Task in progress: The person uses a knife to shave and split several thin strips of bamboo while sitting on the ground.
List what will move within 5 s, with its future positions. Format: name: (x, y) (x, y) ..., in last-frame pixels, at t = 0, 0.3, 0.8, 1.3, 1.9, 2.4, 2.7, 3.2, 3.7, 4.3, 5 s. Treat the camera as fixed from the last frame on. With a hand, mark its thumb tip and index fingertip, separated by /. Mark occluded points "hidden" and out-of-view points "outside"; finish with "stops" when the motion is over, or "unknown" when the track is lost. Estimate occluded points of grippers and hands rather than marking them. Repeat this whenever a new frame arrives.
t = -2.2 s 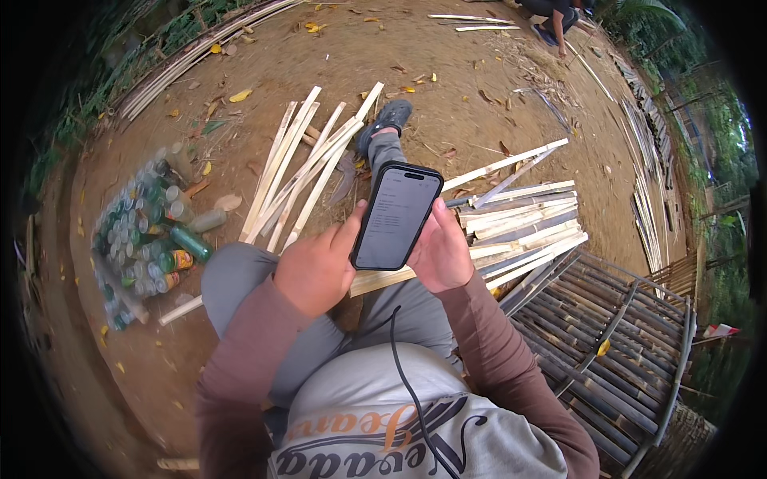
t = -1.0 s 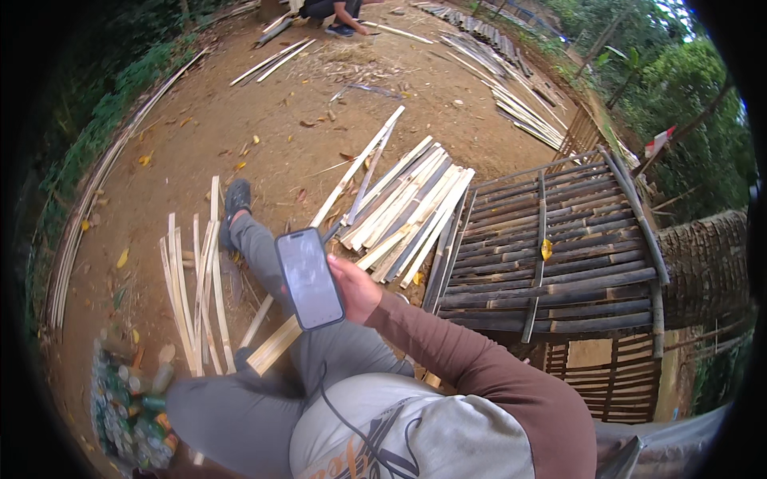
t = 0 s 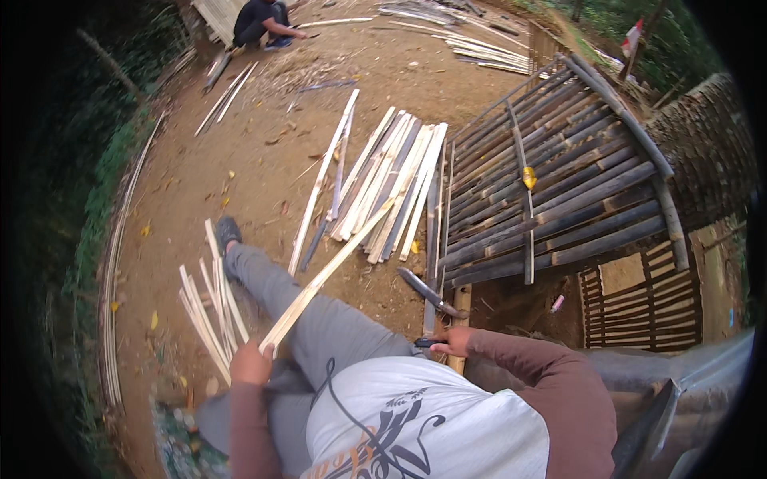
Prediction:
black smartphone: (429, 342) (417, 345) (415, 345) (413, 345) hidden hidden hidden hidden hidden hidden hidden
long flat bamboo strip: (321, 279) (311, 296) (315, 290) (317, 282) (317, 280) (317, 282) (316, 283) (335, 293) (232, 67) (131, 302) (225, 283)
left hand: (272, 347)/(260, 347) (273, 355)/(263, 353) (272, 354)/(263, 353) (265, 352)/(257, 346) (260, 354)/(253, 348) (260, 356)/(256, 355) (259, 365)/(259, 356) (295, 384)/(296, 369) (220, 346)/(198, 318) (68, 390)/(58, 365) (158, 305)/(144, 298)
right hand: (431, 349)/(428, 342) (419, 350)/(406, 337) (408, 354)/(396, 338) (403, 355)/(396, 337) (382, 337)/(380, 328) (395, 346)/(388, 337) (393, 343)/(397, 335) (360, 248)/(356, 252) (233, 70)/(231, 62) (227, 230)/(217, 228) (327, 219)/(319, 212)

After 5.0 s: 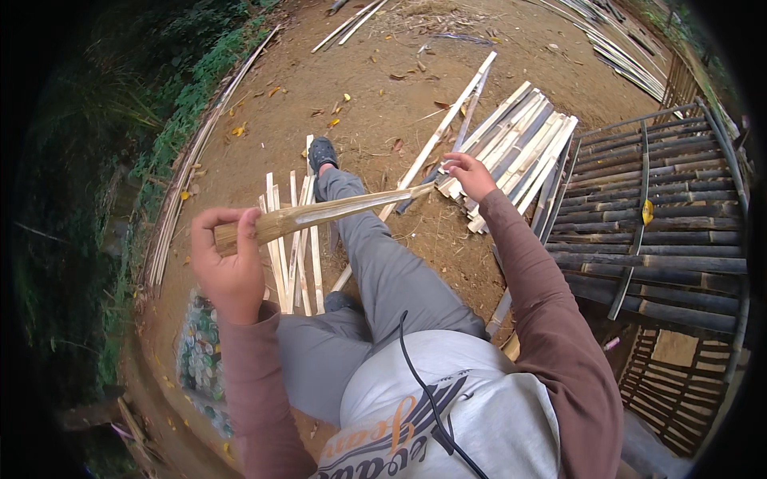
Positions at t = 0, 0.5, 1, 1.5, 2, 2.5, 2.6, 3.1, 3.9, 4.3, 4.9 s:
long flat bamboo strip: (336, 208) (370, 184) (340, 179) (367, 127) (418, 114) (373, 126) (370, 128) (366, 140) (361, 180) (348, 185) (347, 189)
long knife with wooden handle: (513, 282) (512, 283) (511, 275) (508, 262) (477, 119) (424, 166) (406, 148) (385, 142) (392, 179) (331, 175) (406, 199)
left hand: (246, 215)/(230, 202) (269, 186)/(270, 151) (270, 209)/(254, 163) (325, 122)/(305, 89) (412, 61)/(391, 36) (346, 86)/(328, 73) (336, 90)/(318, 78) (313, 108)/(295, 98) (278, 171)/(263, 156) (256, 185)/(243, 171) (243, 194)/(230, 180)
right hand: (451, 172)/(444, 162) (531, 319)/(533, 316) (521, 299)/(524, 298) (503, 288)/(504, 289) (496, 199)/(504, 143) (447, 226)/(448, 177) (435, 226)/(436, 166) (417, 223)/(416, 165) (416, 239)/(408, 190) (384, 252)/(369, 199) (416, 237)/(408, 203)

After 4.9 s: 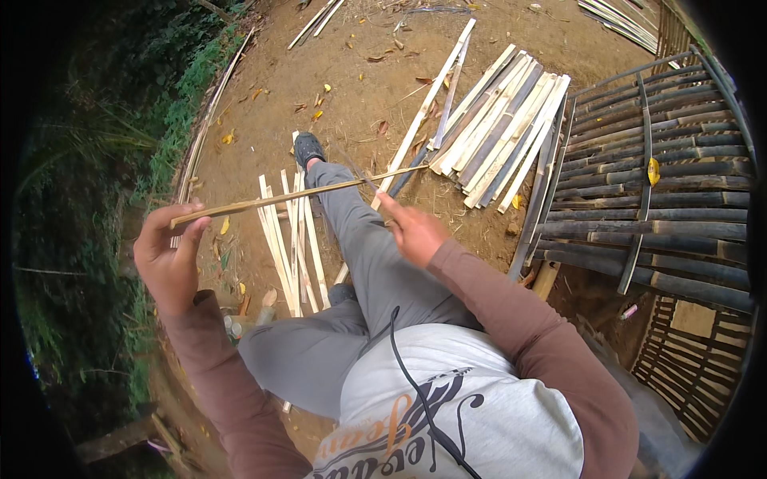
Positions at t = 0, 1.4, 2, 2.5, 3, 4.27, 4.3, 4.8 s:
long knife with wooden handle: (375, 189) (361, 176) (317, 203) (327, 203) (343, 199) (422, 184) (423, 183) (416, 195)
left hand: (203, 219)/(188, 209) (171, 215)/(165, 209) (172, 222)/(165, 222) (177, 233)/(167, 232) (178, 230)/(167, 229) (178, 221)/(165, 217) (177, 220)/(164, 216) (156, 248)/(177, 265)
right hand: (394, 226)/(380, 192) (395, 216)/(385, 189) (362, 244)/(344, 213) (376, 241)/(358, 213) (386, 231)/(368, 207) (421, 211)/(420, 188) (421, 210)/(421, 188) (413, 212)/(421, 215)

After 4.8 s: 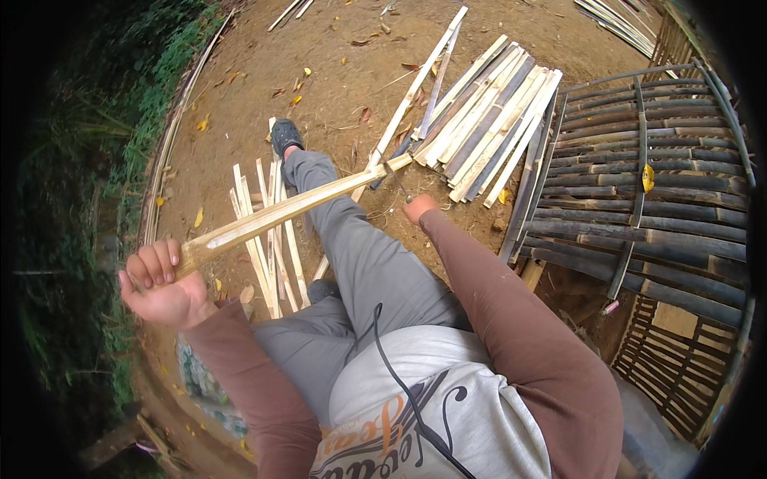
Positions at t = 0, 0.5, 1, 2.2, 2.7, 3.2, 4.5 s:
long knife with wooden handle: (398, 189) (414, 177) (413, 178) (394, 195) (386, 230) (327, 197) (306, 128)
left hand: (123, 271)/(147, 288) (129, 261)/(148, 278) (131, 279)/(152, 287) (132, 258)/(148, 277) (127, 252)/(144, 271) (135, 266)/(159, 289) (136, 273)/(159, 292)
right hand: (395, 208)/(403, 210) (406, 206)/(410, 208) (411, 204)/(418, 204) (411, 231)/(415, 225) (420, 268)/(426, 261) (361, 235)/(366, 226) (297, 191)/(306, 186)

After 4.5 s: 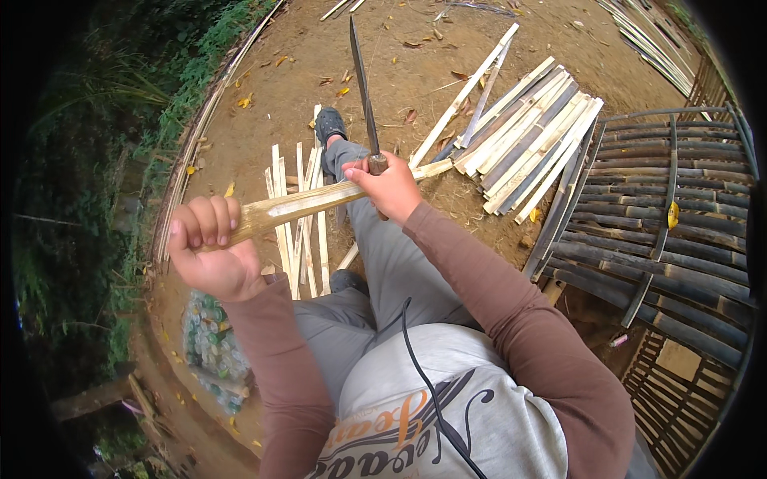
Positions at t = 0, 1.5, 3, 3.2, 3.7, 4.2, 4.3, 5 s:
long flat bamboo strip: (326, 196) (316, 189) (322, 203) (312, 208) (316, 203) (312, 189) (324, 174) (328, 166)
long knife with wooden handle: (368, 114) (465, 160) (432, 210) (408, 200) (394, 204) (471, 212) (476, 205) (406, 174)
left hand: (174, 221)/(195, 246) (166, 208)/(194, 207) (141, 208)/(153, 218) (138, 215)/(151, 225) (137, 203)/(156, 219) (173, 115)/(190, 119) (182, 96)/(197, 101) (150, 116)/(159, 120)
right hand: (349, 174)/(358, 171) (468, 176)/(470, 201) (441, 233)/(445, 234) (425, 232)/(429, 234) (417, 236)/(421, 236) (470, 236)/(473, 242) (467, 227)/(471, 232) (415, 213)/(419, 212)

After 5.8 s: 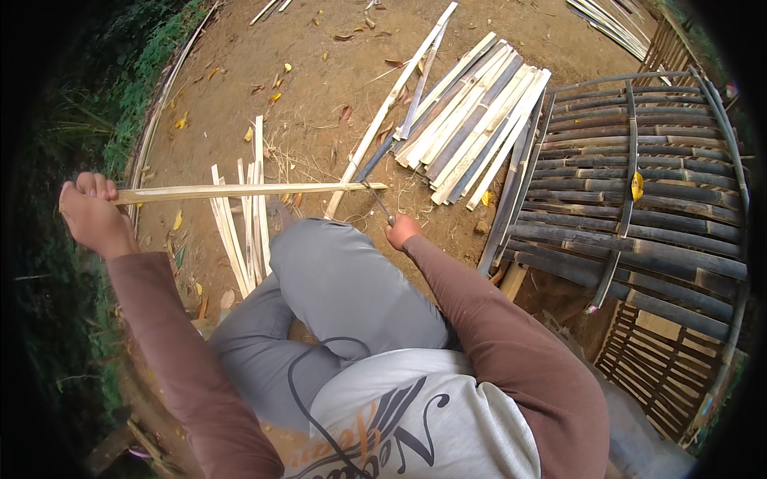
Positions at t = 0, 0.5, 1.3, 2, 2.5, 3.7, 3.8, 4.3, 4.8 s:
long flat bamboo strip: (246, 189) (241, 185) (243, 192) (205, 198) (183, 202) (228, 207) (228, 205) (241, 200) (234, 206)
long knife with wooden handle: (379, 201) (385, 203) (359, 202) (374, 197) (387, 193) (337, 193) (358, 194) (374, 191) (354, 193)
left hand: (73, 181)/(81, 193) (75, 174)/(80, 191) (74, 179)/(80, 195) (72, 182)/(82, 184) (77, 180)/(88, 177) (75, 204)/(82, 206) stops
right hand: (382, 227)/(387, 223) (383, 222)/(388, 220) (375, 233)/(380, 231) (384, 228)/(391, 228) (390, 224)/(395, 226) (358, 229)/(366, 228) (368, 224)/(374, 223) (376, 220)/(384, 217) (371, 222)/(376, 223)

